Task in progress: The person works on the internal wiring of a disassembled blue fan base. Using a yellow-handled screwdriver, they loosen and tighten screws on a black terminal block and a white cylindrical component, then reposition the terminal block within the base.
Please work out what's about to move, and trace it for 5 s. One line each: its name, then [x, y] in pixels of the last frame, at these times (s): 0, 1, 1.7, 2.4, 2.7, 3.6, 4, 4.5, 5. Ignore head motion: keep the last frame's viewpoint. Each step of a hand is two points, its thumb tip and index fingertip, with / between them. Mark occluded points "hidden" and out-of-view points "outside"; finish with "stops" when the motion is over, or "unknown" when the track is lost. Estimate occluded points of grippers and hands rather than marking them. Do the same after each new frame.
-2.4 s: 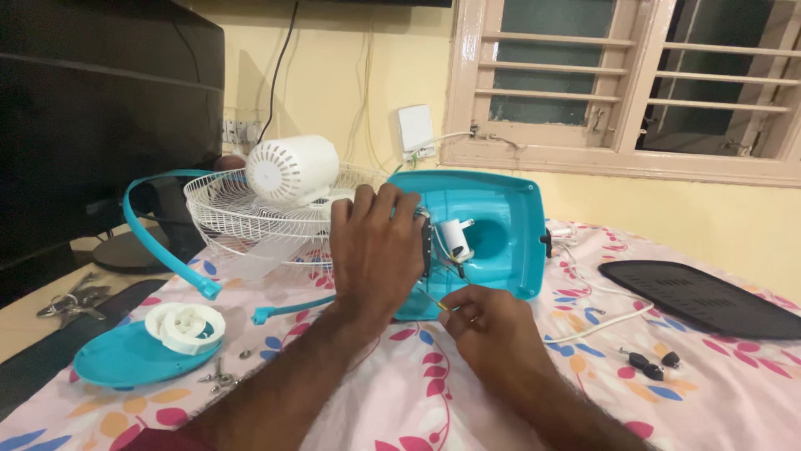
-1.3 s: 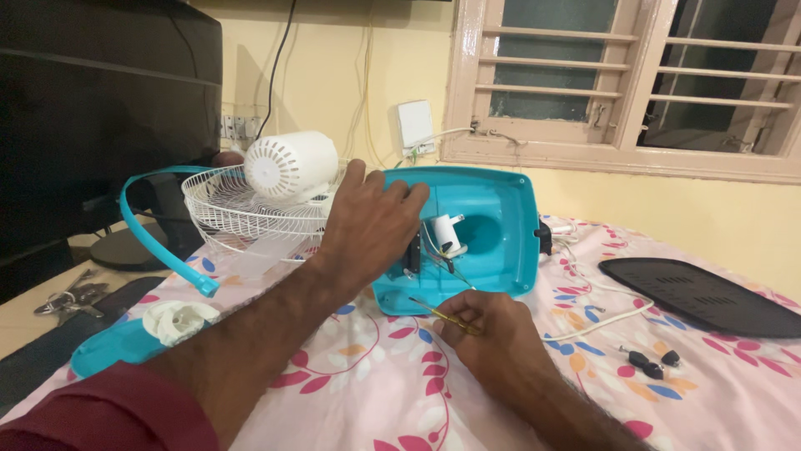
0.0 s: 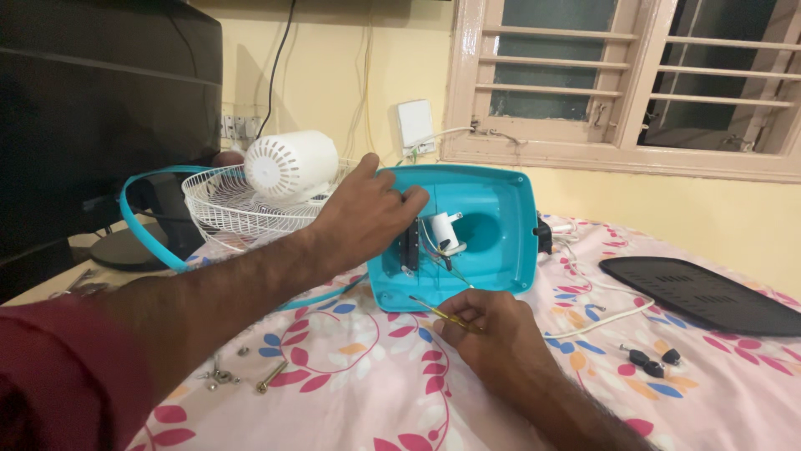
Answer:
black terminal block: [409, 246] [408, 248] [410, 248] [413, 249] [410, 249] [413, 261] [410, 254] [411, 248] [413, 262]
left hand: [394, 214]/[401, 202] [403, 209]/[395, 217] [407, 218]/[403, 202] [408, 219]/[402, 201] [404, 215]/[400, 207] [410, 218]/[406, 199] [403, 220]/[400, 226] [410, 198]/[402, 221] [415, 216]/[409, 200]

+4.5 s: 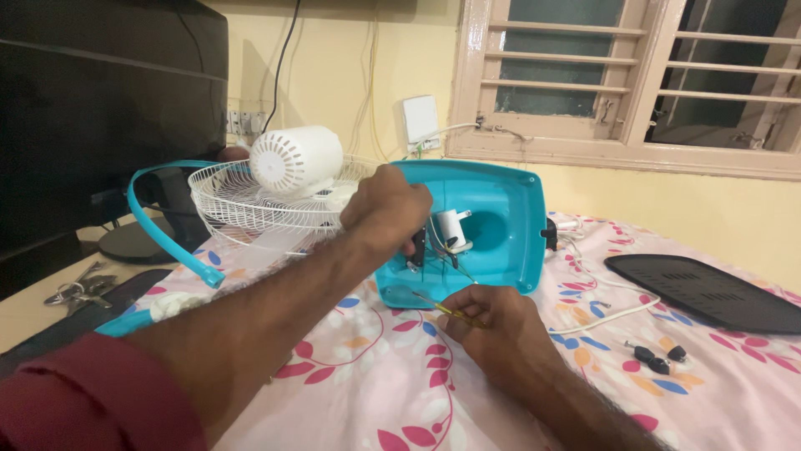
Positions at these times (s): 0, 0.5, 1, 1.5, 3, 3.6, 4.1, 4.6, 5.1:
yellow-handled screwdriver: [453, 313] [452, 313] [446, 299] [506, 270] [616, 266] [627, 274] [676, 292] [644, 298] [636, 301]
black terminal block: [417, 244] [419, 258] [418, 254] [413, 227] stops
left hand: [416, 194]/[408, 217] [421, 213]/[415, 196] [425, 194]/[410, 206] [447, 288]/[455, 272] [437, 272]/[426, 274] stops
right hand: [436, 317]/[446, 315] [436, 319]/[447, 316] [449, 304]/[449, 300] [473, 266]/[470, 289] [603, 300]/[608, 303] [621, 290]/[632, 292] [679, 329]/[665, 320] [628, 342]/[628, 336] [632, 342]/[631, 339]

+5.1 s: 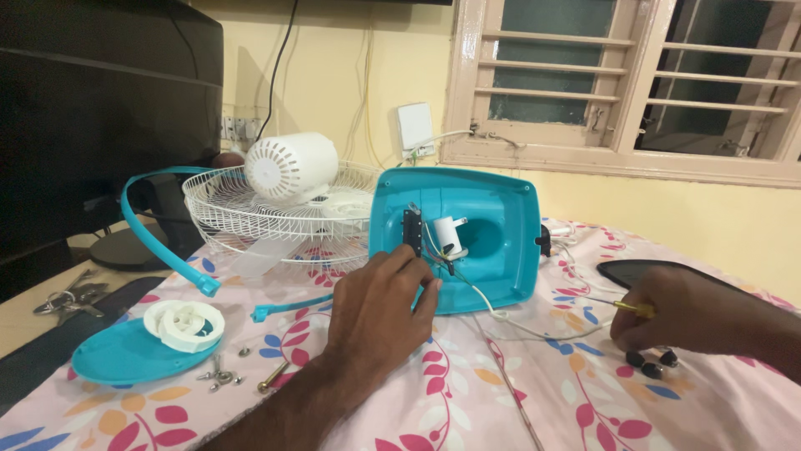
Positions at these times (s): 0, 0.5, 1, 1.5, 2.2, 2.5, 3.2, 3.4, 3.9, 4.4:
yellow-handled screwdriver: [628, 307] [637, 296] [640, 295] [630, 310] [621, 318] [555, 288] [510, 284] [514, 283] [532, 289] [530, 291]
small black rubber foot: [635, 360] [634, 359] hidden hidden hidden hidden [472, 306] [471, 305] [479, 291] [477, 296]
left hand: [435, 285]/[421, 286] [435, 286]/[421, 288] [435, 286]/[423, 288] [436, 288]/[422, 288] [437, 287]/[424, 287] [463, 306]/[471, 278] [442, 313]/[469, 298] [451, 303]/[460, 297] [465, 305]/[458, 299] [467, 308]/[455, 302]
right hand: [625, 347]/[624, 345] [622, 333]/[624, 331] [629, 335]/[632, 331] [618, 344]/[617, 342] [597, 343]/[604, 340] [527, 304]/[524, 308] [480, 294]/[478, 310] [480, 293]/[478, 306] [494, 290]/[483, 281] [494, 294]/[478, 288]

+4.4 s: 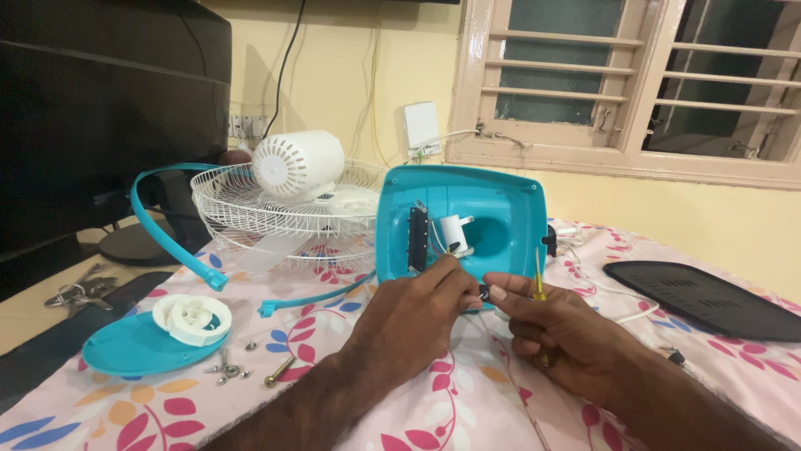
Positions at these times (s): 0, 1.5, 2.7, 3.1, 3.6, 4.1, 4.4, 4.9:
yellow-handled screwdriver: [539, 288] [540, 294] [530, 294] [530, 294] [538, 294] [582, 288] [642, 286] [671, 303]
small black rubber foot: [484, 293] [479, 296] hidden hidden hidden [517, 296] [564, 315] [630, 341]
right hand: [502, 291]/[486, 285] [495, 299]/[487, 289] [490, 308]/[470, 304] [489, 310]/[470, 309] [491, 312]/[478, 306] [526, 304]/[527, 304] [601, 323]/[602, 320] [646, 345]/[641, 334]

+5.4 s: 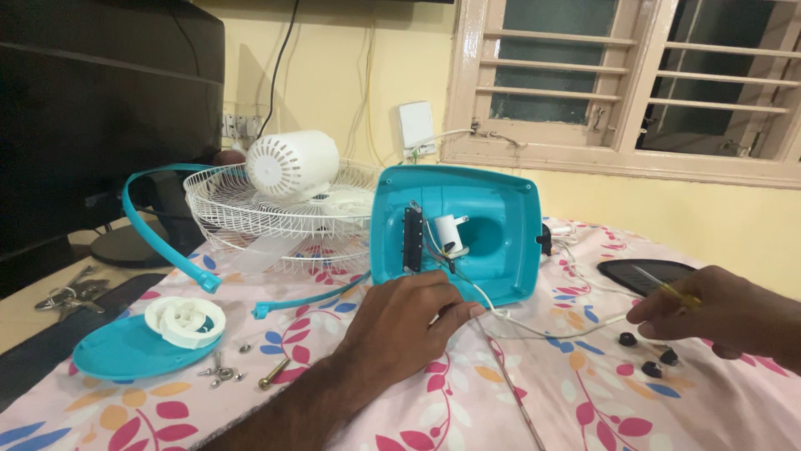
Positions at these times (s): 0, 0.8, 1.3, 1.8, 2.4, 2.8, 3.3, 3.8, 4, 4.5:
yellow-handled screwdriver: [676, 293] [505, 262] [486, 297] [495, 290] [514, 262] [493, 242] [486, 233] [489, 233] [487, 234] [481, 229]
black terminal block: [412, 238] [405, 237] [407, 236] [400, 243] [419, 298] stops
left hand: [475, 310]/[453, 315] [410, 269]/[390, 231] [419, 269]/[395, 225] [408, 266]/[387, 230] [409, 256]/[403, 227] [437, 253]/[435, 227] [425, 246]/[439, 219] [415, 236]/[454, 216] [409, 241]/[453, 218] [408, 236]/[456, 218]
right hand: [648, 334]/[639, 322] [472, 276]/[474, 280] [458, 303]/[461, 306] [468, 295]/[473, 305] [504, 276]/[515, 256] [506, 251]/[498, 253] [496, 236]/[490, 245] [499, 234]/[491, 247] [498, 231]/[490, 246] [487, 227]/[493, 237]

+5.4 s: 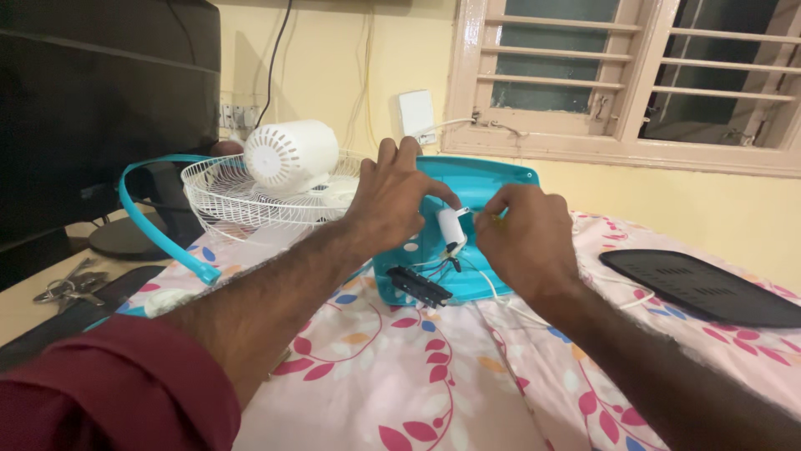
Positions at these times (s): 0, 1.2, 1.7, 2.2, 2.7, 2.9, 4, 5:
yellow-handled screwdriver: [477, 213] [478, 211] [478, 208] [492, 220] [499, 212] [485, 209] [479, 208] [490, 209]
left hand: [409, 221]/[455, 208] [413, 227]/[455, 208] [423, 227]/[456, 208] [434, 227]/[456, 206] [433, 230]/[454, 209] [429, 231]/[454, 211] [437, 232]/[454, 210] [439, 233]/[453, 211]
right hand: [484, 217]/[493, 222] [475, 217]/[498, 227] [488, 212]/[499, 222] [481, 228]/[479, 227] [482, 201]/[493, 204] [487, 189]/[500, 212] [487, 206]/[504, 180] [483, 218]/[491, 183]

